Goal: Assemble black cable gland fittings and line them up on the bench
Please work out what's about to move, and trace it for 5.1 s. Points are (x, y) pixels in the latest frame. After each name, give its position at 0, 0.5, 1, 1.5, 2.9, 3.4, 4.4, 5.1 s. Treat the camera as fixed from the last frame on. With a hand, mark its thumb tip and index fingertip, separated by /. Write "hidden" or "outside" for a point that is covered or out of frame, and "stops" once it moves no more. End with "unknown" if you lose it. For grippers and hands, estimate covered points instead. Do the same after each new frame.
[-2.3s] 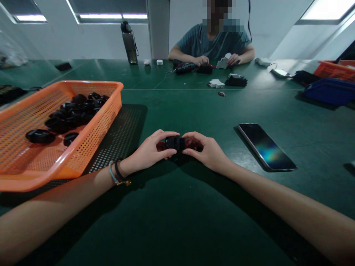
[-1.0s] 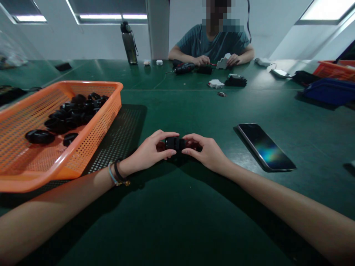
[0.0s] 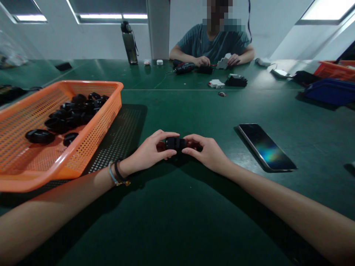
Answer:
black cable gland fitting: (176, 144) (177, 144) (177, 144) (177, 144) (180, 147) stops
left hand: (175, 152)/(179, 139) (175, 152)/(179, 139) (176, 152)/(180, 139) (175, 153)/(179, 139) (179, 158)/(178, 141) (178, 155)/(180, 144) (180, 159)/(180, 142) (181, 162)/(180, 142)

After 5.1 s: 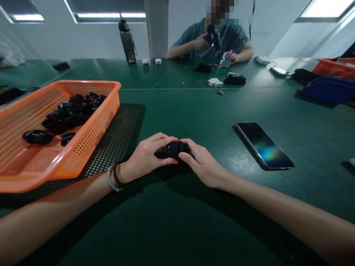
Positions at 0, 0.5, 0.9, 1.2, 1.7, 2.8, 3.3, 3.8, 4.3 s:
left hand: (178, 161)/(178, 142) (179, 159)/(179, 140) (179, 157)/(178, 137) (178, 155)/(179, 146) (178, 152)/(178, 148) (180, 157)/(175, 144) (182, 156)/(175, 144) (177, 148)/(177, 151) (178, 147)/(178, 151)
right hand: (177, 152)/(174, 147) (178, 150)/(174, 146) (175, 151)/(175, 140) (178, 158)/(174, 139) (177, 157)/(173, 139) (177, 151)/(176, 145) (177, 149)/(175, 146) (178, 160)/(174, 138) (178, 151)/(177, 139)

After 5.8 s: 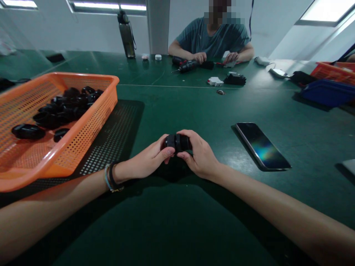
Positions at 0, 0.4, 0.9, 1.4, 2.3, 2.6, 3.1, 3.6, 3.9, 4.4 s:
left hand: (177, 146)/(172, 153) (177, 145)/(176, 146) (179, 150)/(175, 143) (179, 152)/(174, 142) (177, 150)/(176, 143) (179, 151)/(176, 144) (179, 153)/(175, 145) (178, 149)/(177, 146) (177, 149)/(173, 150) (176, 147)/(173, 150)
right hand: (176, 155)/(174, 138) (178, 146)/(177, 137) (179, 143)/(175, 142) (178, 141)/(173, 143) (177, 147)/(175, 139) (176, 146)/(176, 140) (177, 145)/(174, 143) (176, 155)/(172, 137) stops

